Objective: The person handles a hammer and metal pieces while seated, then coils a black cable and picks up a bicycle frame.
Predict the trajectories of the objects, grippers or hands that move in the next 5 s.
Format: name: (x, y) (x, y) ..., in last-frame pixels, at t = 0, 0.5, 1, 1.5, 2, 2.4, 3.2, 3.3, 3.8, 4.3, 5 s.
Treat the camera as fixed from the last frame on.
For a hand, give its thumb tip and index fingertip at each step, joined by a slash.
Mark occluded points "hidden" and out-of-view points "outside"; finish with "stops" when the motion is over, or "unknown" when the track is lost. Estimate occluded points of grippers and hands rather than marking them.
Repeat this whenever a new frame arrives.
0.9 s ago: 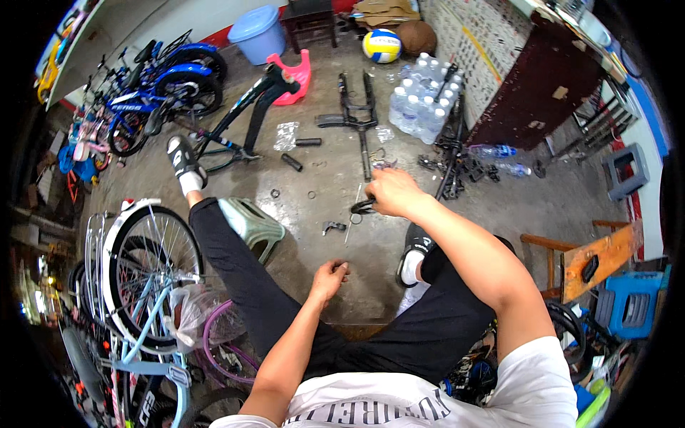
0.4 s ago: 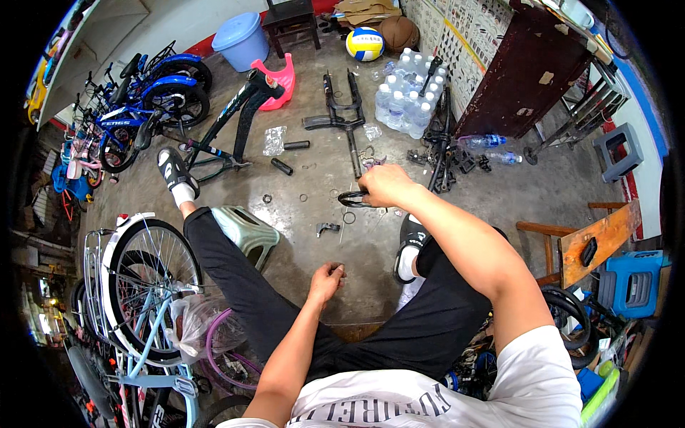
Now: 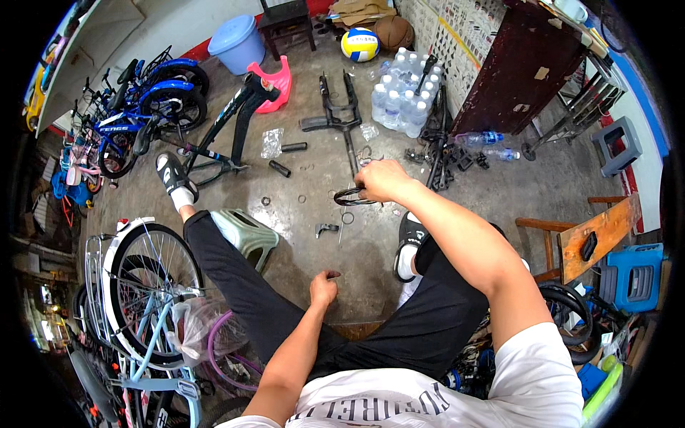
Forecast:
coiled black cable: (354, 196) (360, 198) (469, 129) (437, 177) (437, 175) (383, 166) stops
left hand: (331, 283)/(335, 274) (343, 286)/(346, 284) (337, 282)/(341, 281) (340, 285)/(342, 285) (337, 281)/(339, 281) (349, 277)/(352, 277) (353, 285)/(352, 284) (352, 284)/(352, 283) (354, 283)/(354, 282) (329, 239)/(332, 237) (287, 243)/(293, 242)
right hand: (368, 194)/(365, 190) (371, 188)/(370, 182) (488, 141)/(485, 148) (452, 191)/(447, 199) (444, 180)/(445, 179) (427, 92)/(418, 91) (392, 178)/(392, 170) (392, 175)/(392, 165) (393, 172)/(393, 163) (354, 161)/(354, 145) (251, 99)/(260, 90)

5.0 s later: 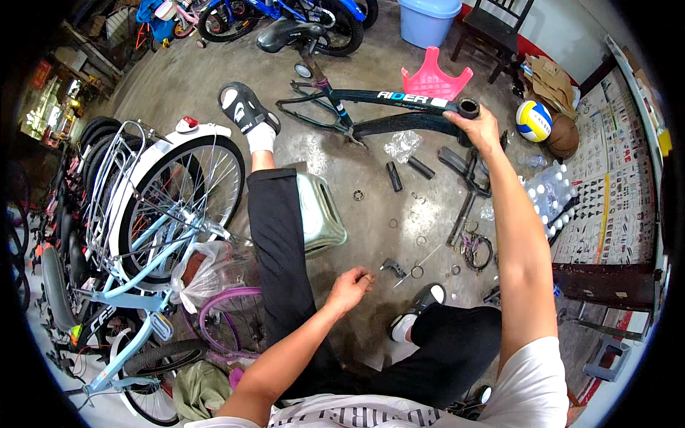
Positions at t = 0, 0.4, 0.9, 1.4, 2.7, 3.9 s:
dark teal RIDER bicycle frame with saddle: (380, 107) (411, 165) (421, 176) (422, 179) (424, 180) (413, 175)
left hand: (368, 276)/(372, 275) (383, 286)/(385, 284) (372, 145)/(352, 154) (375, 134)/(363, 139) (347, 138)/(354, 134) (365, 90)/(362, 73)
right hand: (450, 117)/(461, 112) (495, 208)/(509, 207) (505, 228)/(520, 228) (505, 230)/(522, 232) (510, 232)/(525, 228) (432, 186)/(452, 180)

